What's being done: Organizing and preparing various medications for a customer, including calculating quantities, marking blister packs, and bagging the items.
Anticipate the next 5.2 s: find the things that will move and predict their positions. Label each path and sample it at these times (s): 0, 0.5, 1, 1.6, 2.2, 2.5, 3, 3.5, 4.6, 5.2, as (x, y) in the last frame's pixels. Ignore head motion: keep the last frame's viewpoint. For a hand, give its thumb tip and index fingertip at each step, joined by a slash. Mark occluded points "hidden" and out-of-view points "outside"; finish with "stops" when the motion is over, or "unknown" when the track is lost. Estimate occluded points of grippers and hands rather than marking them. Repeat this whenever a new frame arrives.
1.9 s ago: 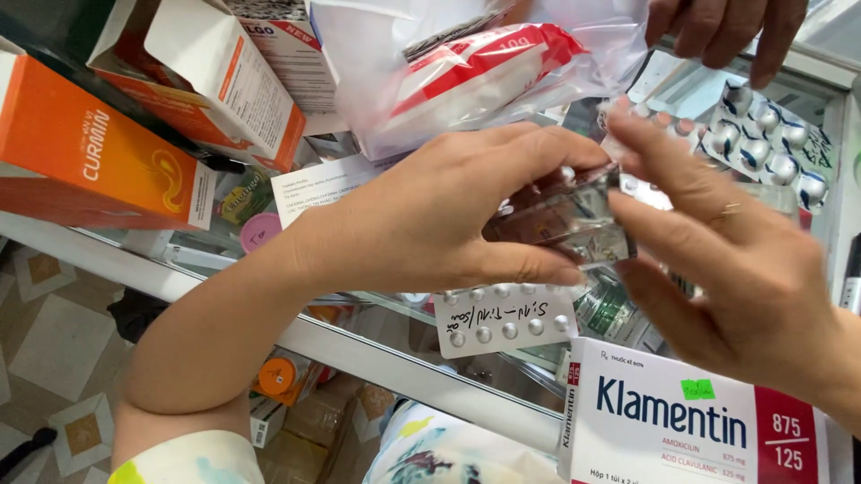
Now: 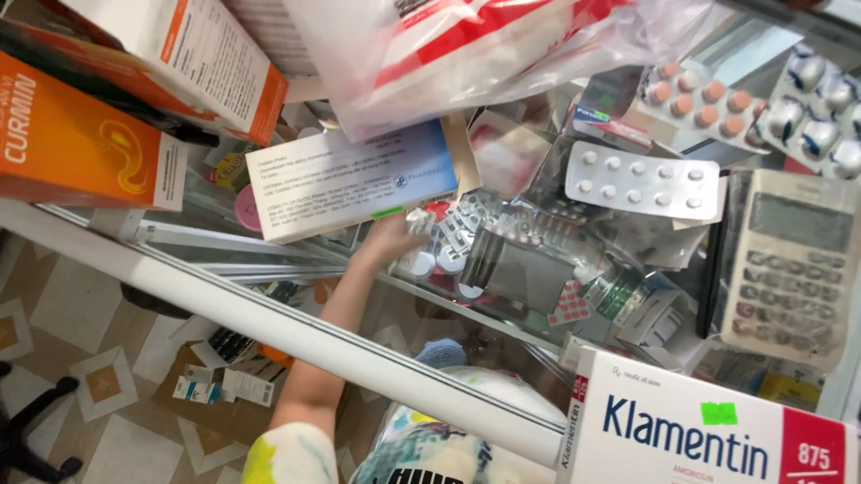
ten-tablet white pill blister pack: (642, 181) (642, 181) (642, 181) (636, 187) (604, 190) (604, 190) (604, 190) (604, 190) (593, 189) (590, 192)
black and silver marker: outside outside outside (860, 332) (785, 284) (739, 343) (827, 304) outside (684, 209) (713, 191)
black marker cap: outside outside outside outside (752, 216) (659, 295) hidden hidden hidden hidden
plastic-wrapped grey calculator: (787, 269) (787, 269) (787, 269) (787, 269) (739, 259) (784, 244) stops
left hand: (430, 244)/(411, 202) (402, 303)/(404, 257) unknown

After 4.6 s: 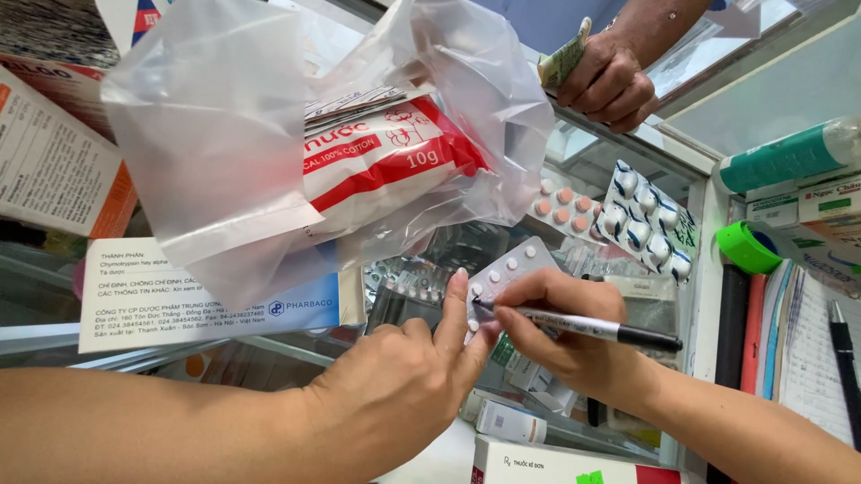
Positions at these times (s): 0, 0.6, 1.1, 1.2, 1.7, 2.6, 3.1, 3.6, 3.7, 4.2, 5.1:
ten-tablet white pill blister pack: (504, 282) (501, 286) (501, 284) (501, 283) (504, 285) (504, 285) (492, 295) stops
pink pill blister pack: (565, 210) (565, 210) (565, 210) (565, 210) (565, 210) (565, 210) (565, 210) (565, 210) (565, 210) (559, 219) (637, 323)
black and silver marker: (581, 325) (602, 311) (604, 302) (610, 296) (621, 293) (631, 276) (709, 245) (700, 416) (648, 420) (580, 420) (513, 382)
steel scissors: outside outside outside outside outside outside outside outside outside outside (855, 445)
left hand: (436, 371)/(477, 313) (437, 367)/(483, 317) (435, 367)/(484, 317) (436, 368)/(484, 317) (438, 366)/(484, 317) (439, 365)/(484, 315) (416, 382)/(479, 324) (449, 342)/(481, 308) (501, 291)/(515, 243) (526, 229)/(519, 172) (607, 286)/(602, 266)
right hand: (506, 316)/(510, 305) (518, 307)/(520, 300) (527, 293)/(530, 291) (534, 287)/(534, 284) (540, 286)/(543, 286) (553, 267)/(556, 270) (626, 239)/(623, 241) (661, 362)/(648, 331) (640, 391)/(619, 355) (612, 390)/(591, 337) outside/(857, 453)

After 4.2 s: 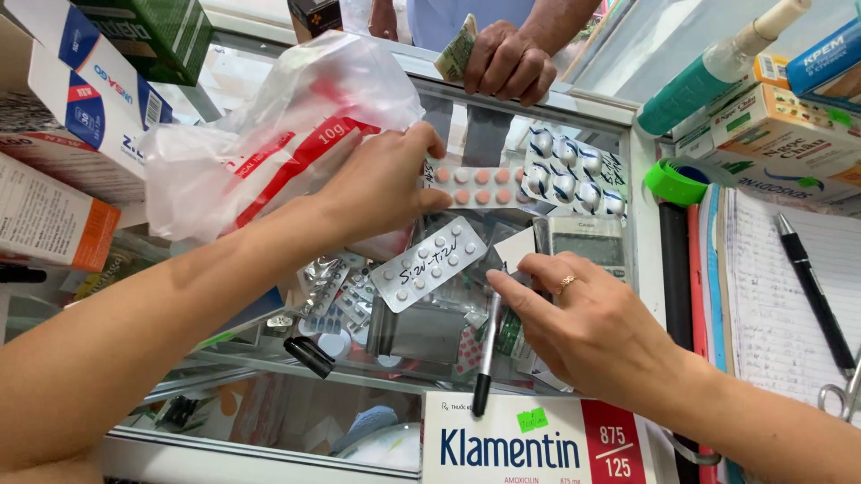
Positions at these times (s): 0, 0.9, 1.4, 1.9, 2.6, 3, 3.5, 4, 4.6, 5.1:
pink pill blister pack: (474, 186) (528, 252) (513, 214) (451, 227) (456, 206) (460, 201) (479, 169) (446, 215) (440, 227) (452, 243)
black and silver marker: (490, 342) (424, 320) stops
steel scissors: (848, 397) (851, 358) (768, 389) (625, 353) (558, 330) (561, 316) (574, 305) (553, 327) (548, 326) (560, 331)
left hand: (447, 200)/(432, 153) (490, 224)/(495, 211) (483, 180)/(483, 165) (415, 213)/(419, 189) (427, 195)/(429, 163) (438, 190)/(435, 159) (460, 166)/(460, 131) (424, 202)/(420, 170) (413, 218)/(410, 192) (426, 237)/(427, 199)
right hand: (533, 319)/(496, 273) (829, 404)/(855, 365) (755, 413)/(771, 379) (676, 413)/(653, 389) (599, 378)/(575, 356) (601, 365)/(578, 346) (613, 359)/(580, 332) (597, 393)/(580, 357) (585, 403)/(578, 373) (601, 418)/(586, 368)

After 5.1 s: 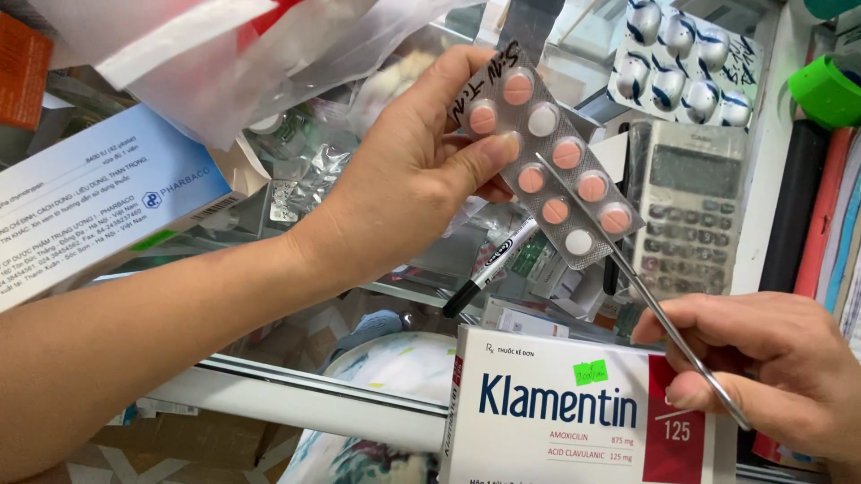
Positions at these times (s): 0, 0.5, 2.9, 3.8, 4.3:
pink pill blister pack: (549, 159) (549, 183) (564, 264) (561, 280) (561, 280)
narrow pink pill half strip: hidden hidden (599, 177) (593, 241) hidden
left hand: (512, 146)/(522, 89) (515, 168)/(547, 91) (561, 256)/(558, 216) (538, 178)/(591, 131) (289, 282)/(294, 266)
right hand: (672, 393)/(656, 333) (659, 394)/(644, 339) (693, 280)/(719, 213) (652, 236)/(679, 202) (790, 300)/(805, 247)

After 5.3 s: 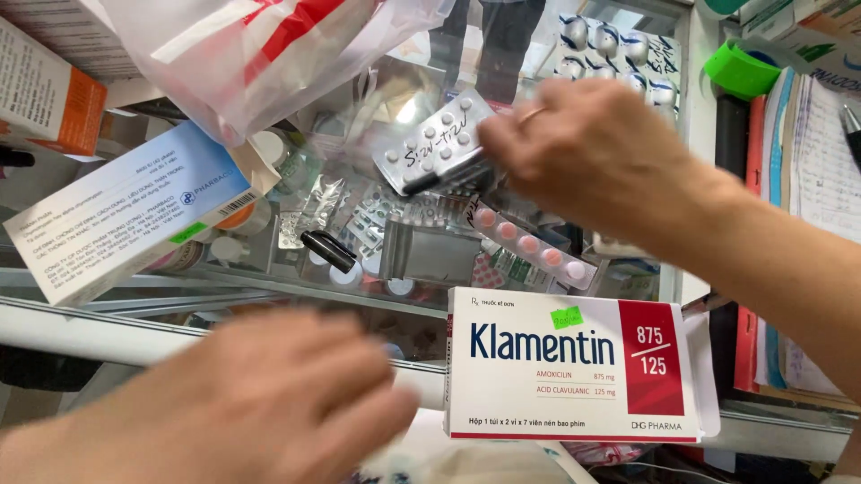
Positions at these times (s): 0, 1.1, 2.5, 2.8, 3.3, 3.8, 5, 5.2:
pink pill blister pack: (529, 245) (513, 204) stops
black and silver marker: (455, 167) (640, 266) (656, 255) (655, 254) (674, 228) (674, 228) (688, 210) (684, 211)
left hand: (375, 428)/(365, 408) (460, 257)/(485, 197) (473, 264)/(488, 189) (473, 264)/(489, 188) (475, 267)/(492, 191) (467, 261)/(490, 188) (476, 267)/(496, 192) (473, 270)/(497, 191)
right hand: (533, 131)/(538, 132) (525, 246)/(530, 237) (535, 231)/(544, 222) (533, 231)/(543, 222) (551, 212)/(560, 207) (553, 207)/(562, 203) (567, 187)/(578, 187) (568, 182)/(579, 183)

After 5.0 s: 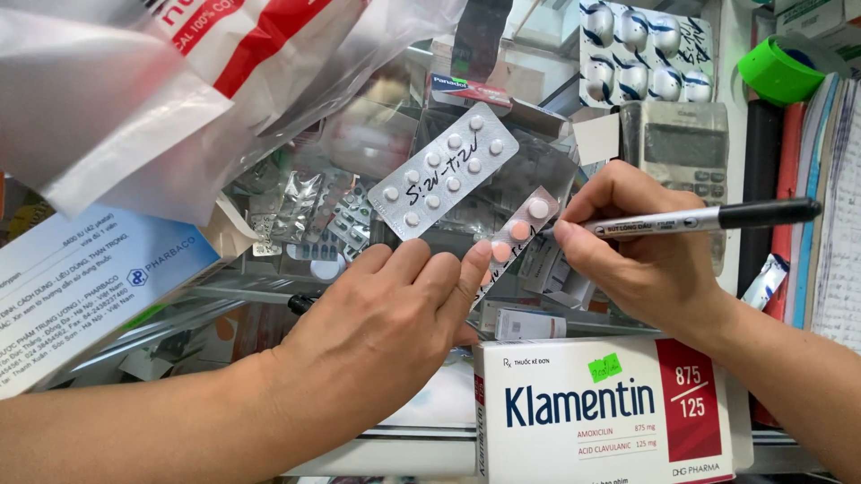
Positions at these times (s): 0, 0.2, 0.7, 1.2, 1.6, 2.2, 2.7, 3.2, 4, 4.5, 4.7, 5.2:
black and silver marker: (686, 222) (684, 222) (705, 187) (714, 185) (761, 233) (835, 280) (674, 303) (739, 276) outside outside stops
black marker cap: (301, 304) (301, 304) hidden hidden hidden hidden (541, 292) (530, 293) outside outside stops
plastic-wrapped grey calculator: (677, 161) (677, 161) (677, 161) (677, 161) (677, 161) (677, 161) (677, 161) (677, 161) (677, 161) (677, 161) (665, 208) (643, 256)
left hand: (462, 337)/(481, 247) (458, 339)/(482, 246) (446, 333)/(486, 247) (449, 332)/(476, 243) (422, 240)/(431, 175) (301, 317)/(331, 277) (527, 311)/(516, 283) (536, 312)/(524, 270) outside/(645, 377) (554, 465)/(598, 448) (522, 432)/(601, 427) (512, 408)/(561, 372)
right hand: (563, 228)/(574, 226) (564, 224)/(577, 222) (580, 211)/(587, 210) (603, 202)/(604, 195) (611, 200)/(595, 187) (698, 217)/(668, 173) (613, 263)/(654, 207) (589, 290)/(580, 263) (856, 300)/(851, 270) (701, 260)/(716, 154) (599, 291)/(588, 185) (651, 317)/(602, 215)

